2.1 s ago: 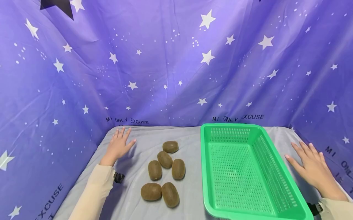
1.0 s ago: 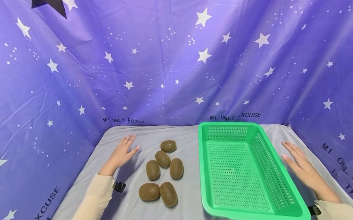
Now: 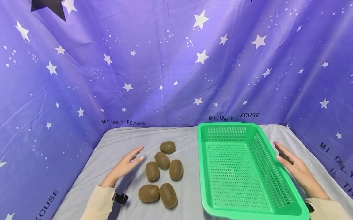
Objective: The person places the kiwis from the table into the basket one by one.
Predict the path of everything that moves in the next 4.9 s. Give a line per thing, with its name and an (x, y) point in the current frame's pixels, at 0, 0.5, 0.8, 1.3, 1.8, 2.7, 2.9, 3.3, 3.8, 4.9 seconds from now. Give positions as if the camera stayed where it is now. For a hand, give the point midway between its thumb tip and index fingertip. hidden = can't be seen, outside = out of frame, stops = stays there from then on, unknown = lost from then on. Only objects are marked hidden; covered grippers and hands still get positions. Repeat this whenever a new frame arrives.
brown kiwi: (152, 172) (152, 172) (152, 172) (152, 172) (152, 171) (154, 171) (153, 169) (151, 165) (151, 158) (168, 152)
left hand: (144, 153) (147, 160) (149, 164) (152, 169) (153, 170) (155, 169) (154, 168) (151, 164) (151, 157) (169, 151)

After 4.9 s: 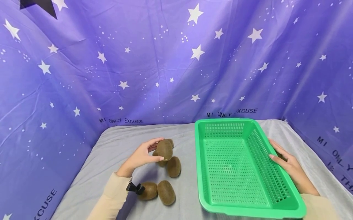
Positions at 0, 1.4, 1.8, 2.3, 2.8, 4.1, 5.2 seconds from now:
brown kiwi: (164, 150) (200, 150) (204, 150) (241, 147) stops
left hand: (165, 149) (201, 149) (206, 149) (206, 148) (203, 147) (170, 160) (154, 173)

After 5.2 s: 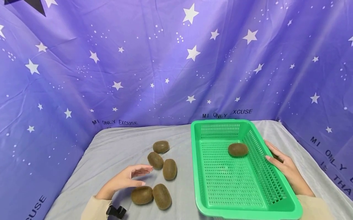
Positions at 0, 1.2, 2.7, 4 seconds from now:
brown kiwi: (142, 196) (142, 197) (151, 186) (178, 167)
left hand: (150, 176) (146, 195) (155, 184) (181, 163)

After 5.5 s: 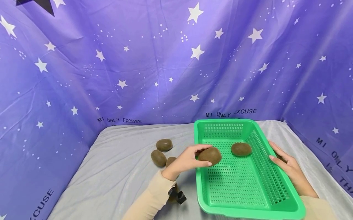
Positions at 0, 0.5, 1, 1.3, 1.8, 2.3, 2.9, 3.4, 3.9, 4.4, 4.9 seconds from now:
brown kiwi: (210, 156) (220, 164) stops
left hand: (215, 156) (215, 156) (211, 155) (203, 157) (184, 156) (170, 152) (162, 150) (160, 150) (160, 153) (162, 156) (162, 157)

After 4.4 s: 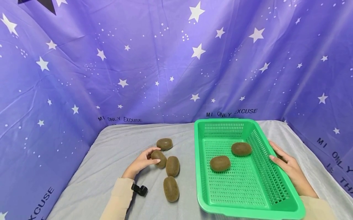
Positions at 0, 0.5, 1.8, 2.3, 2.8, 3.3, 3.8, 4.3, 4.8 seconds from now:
brown kiwi: (158, 159) (158, 159) (170, 149) (183, 150) (193, 151) (199, 151) (202, 152) (218, 178) (218, 178)
left hand: (162, 156) (162, 156) (173, 146) (186, 147) (197, 148) (203, 149) (206, 149) (204, 151) (194, 152)

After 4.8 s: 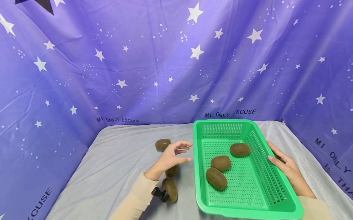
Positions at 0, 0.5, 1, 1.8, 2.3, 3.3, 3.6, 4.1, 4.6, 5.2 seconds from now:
brown kiwi: (163, 145) (163, 145) (163, 145) (163, 145) (163, 145) (163, 145) (164, 146) (164, 146) (164, 143) (170, 143)
left hand: (193, 153) (182, 154) (174, 150) (166, 141) (162, 141) (164, 144) (165, 146) (165, 146) (165, 143) (172, 143)

